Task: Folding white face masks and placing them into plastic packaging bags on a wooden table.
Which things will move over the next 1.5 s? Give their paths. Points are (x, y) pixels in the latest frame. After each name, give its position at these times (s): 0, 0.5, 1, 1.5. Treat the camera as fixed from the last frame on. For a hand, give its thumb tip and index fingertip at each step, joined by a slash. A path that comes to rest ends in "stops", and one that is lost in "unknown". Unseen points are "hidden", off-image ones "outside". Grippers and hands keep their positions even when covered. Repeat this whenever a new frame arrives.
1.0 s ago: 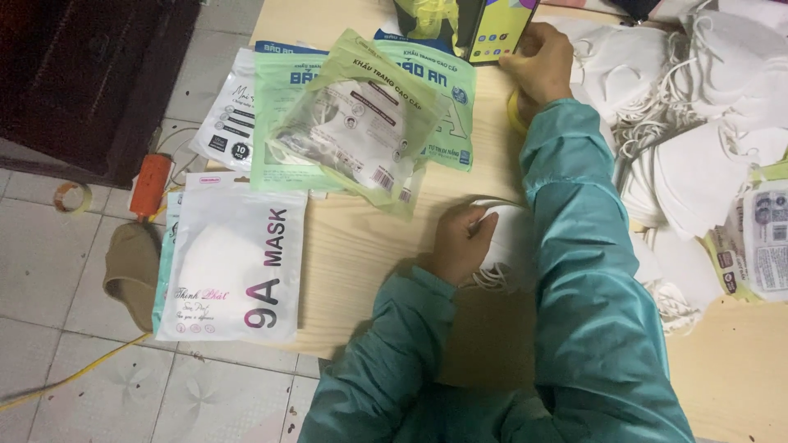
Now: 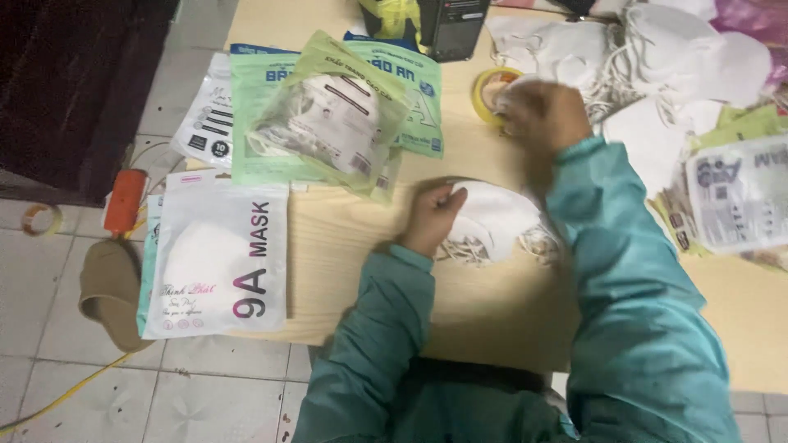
stack of folded white face masks: (488, 221) (488, 240) (488, 244) (465, 231)
left hand: (464, 192)/(457, 184) (476, 204)/(469, 214) (474, 212)/(476, 221) (470, 204)/(445, 218)
right hand: (506, 108)/(510, 93) (554, 229)/(566, 192) (475, 107)/(492, 75) (442, 40)/(467, 23)

